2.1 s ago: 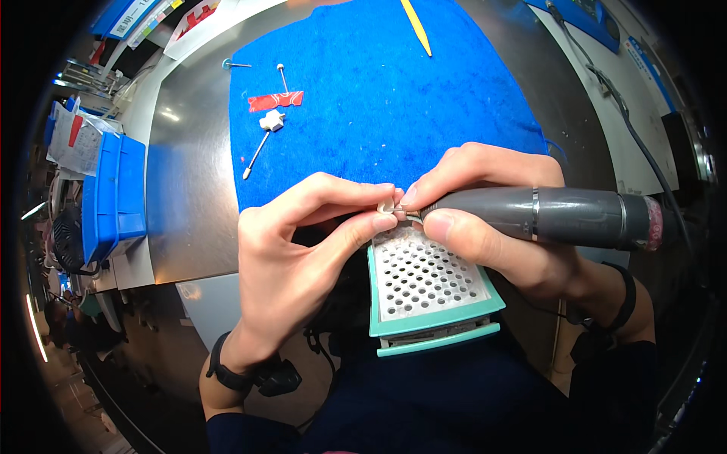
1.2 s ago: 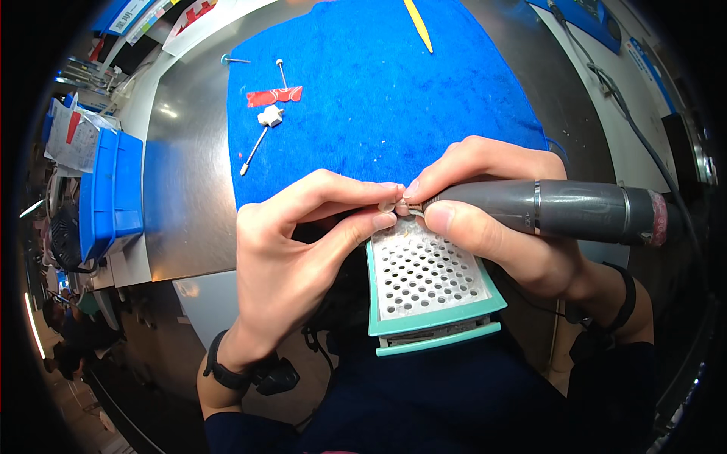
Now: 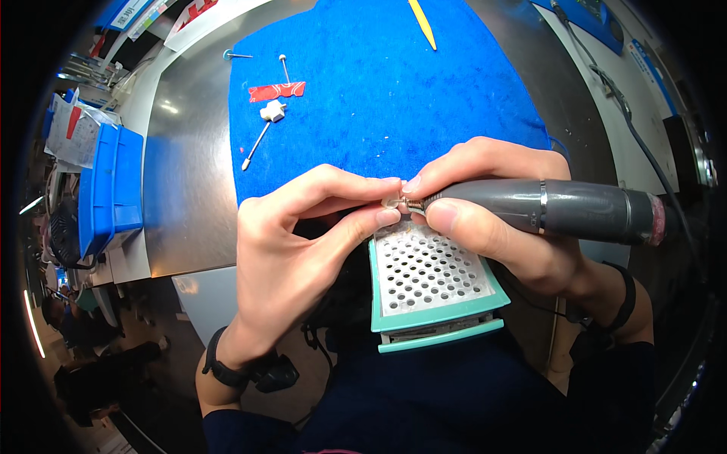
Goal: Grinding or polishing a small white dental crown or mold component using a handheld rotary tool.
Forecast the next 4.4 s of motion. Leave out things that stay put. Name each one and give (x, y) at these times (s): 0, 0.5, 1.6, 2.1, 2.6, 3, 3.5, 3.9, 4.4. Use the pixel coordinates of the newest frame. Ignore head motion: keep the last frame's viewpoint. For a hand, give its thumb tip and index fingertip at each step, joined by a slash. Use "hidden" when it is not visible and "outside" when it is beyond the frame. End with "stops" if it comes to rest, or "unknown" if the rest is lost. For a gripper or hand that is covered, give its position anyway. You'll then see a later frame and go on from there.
gray rotary handpiece: (541, 208) (543, 206) (551, 177) (546, 180) (544, 200) (544, 200) (546, 201) (551, 196) (559, 189)
small white dental crown: (391, 201) (400, 198) (370, 172) (382, 177) (371, 179) (373, 181) (371, 180) (306, 166) (198, 122)
left hand: (385, 213)/(387, 186) (396, 212)/(397, 183) (361, 180)/(357, 147) (370, 193)/(377, 159) (370, 196)/(367, 164) (373, 195)/(369, 163) (368, 198)/(364, 165) (286, 188)/(239, 139) (228, 171)/(155, 115)
right hand: (451, 214)/(418, 193) (459, 205)/(427, 188) (494, 156)/(443, 142) (471, 171)/(431, 155) (462, 200)/(428, 181) (464, 201)/(426, 177) (459, 201)/(427, 178) (469, 190)/(432, 172) (474, 175)/(440, 159)

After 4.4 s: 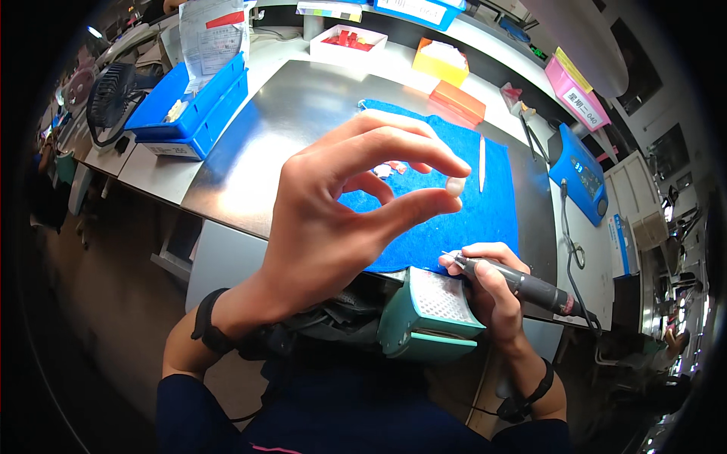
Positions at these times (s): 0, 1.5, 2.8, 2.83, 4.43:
small white dental crown: (456, 186) (427, 256) stops
left hand: (437, 205)/(449, 169) (419, 265)/(426, 246) (418, 268)/(427, 253) stops
right hand: (479, 266)/(464, 252) (465, 274)/(456, 257) (467, 279)/(453, 262) (468, 280)/(453, 263) (463, 277)/(453, 262)

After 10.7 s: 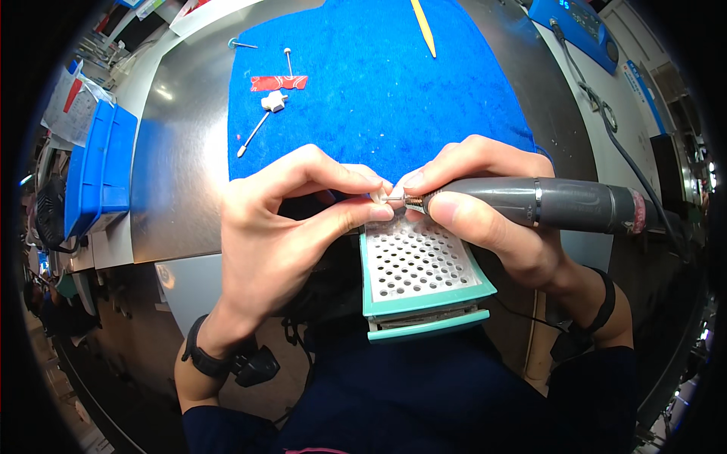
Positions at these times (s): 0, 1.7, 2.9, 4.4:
gray rotary handpiece: (530, 202) (532, 199) (538, 185) (466, 66)
small white dental crown: (378, 196) (379, 196) (376, 188) (407, 171)
left hand: (367, 204)/(357, 193) (370, 205)/(360, 190) (366, 199)/(358, 183) (362, 186)/(351, 140)
right hand: (449, 208)/(418, 188) (450, 205)/(420, 188) (465, 178)/(426, 167) (425, 170)/(408, 158)

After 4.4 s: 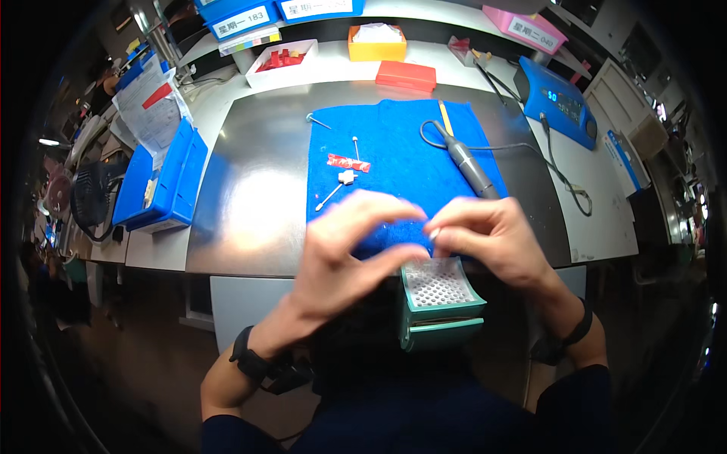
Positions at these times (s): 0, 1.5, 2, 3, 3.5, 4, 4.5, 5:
small white dental crown: (435, 234) (450, 233) (441, 243) (433, 247) (427, 243) (426, 253) stops
white tooth die with metal pins: (346, 177) (421, 238) (422, 246) (426, 255) (424, 254) (424, 265) (431, 261) (430, 262)
left hand: (410, 240)/(409, 212) (414, 252)/(414, 219) (415, 256)/(409, 234) (420, 271)/(416, 248) (424, 271)/(411, 241) (427, 294)/(406, 236) (428, 286)/(414, 232) (421, 282)/(419, 236)
right hand: (446, 234)/(436, 226) (455, 236)/(447, 224) (446, 252)/(436, 233) (443, 260)/(431, 238) (437, 267)/(430, 239) (437, 278)/(431, 246) (446, 274)/(437, 243) (442, 277)/(436, 243)

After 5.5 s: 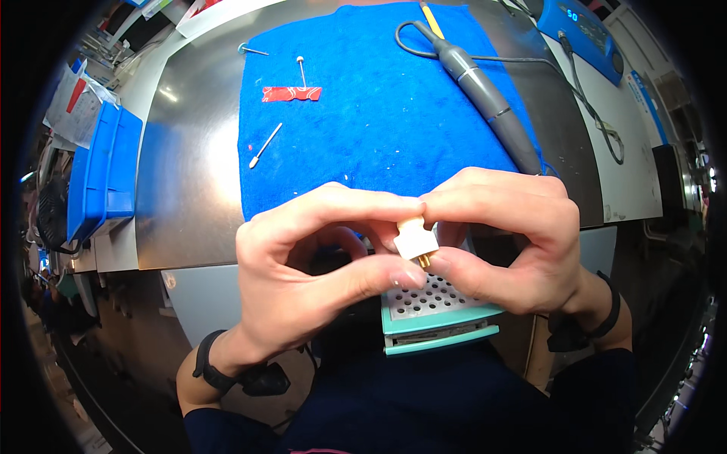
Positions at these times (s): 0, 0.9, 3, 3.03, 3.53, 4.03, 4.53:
gray rotary handpiece: (488, 100) (488, 100) (488, 100) (488, 100) (488, 100) (488, 100) (599, 137)
small white dental crown: (410, 222) (408, 207) (388, 206) (387, 201) (383, 194) (386, 203) (352, 188)
white tooth die with metal pins: (416, 242) (421, 222) (442, 206) (445, 202) (436, 180) (445, 165) (445, 165)
left hand: (404, 276)/(403, 207) (396, 244)/(403, 186) (377, 222)/(372, 187) (376, 219)/(370, 183) (364, 203)/(370, 169) (372, 224)/(368, 181) (346, 200)/(348, 163)
right hand: (446, 257)/(422, 211) (443, 243)/(413, 201) (467, 215)/(437, 187) (473, 208)/(441, 181) (457, 182)/(440, 169) (496, 132)/(528, 128) (591, 85)/(547, 102)

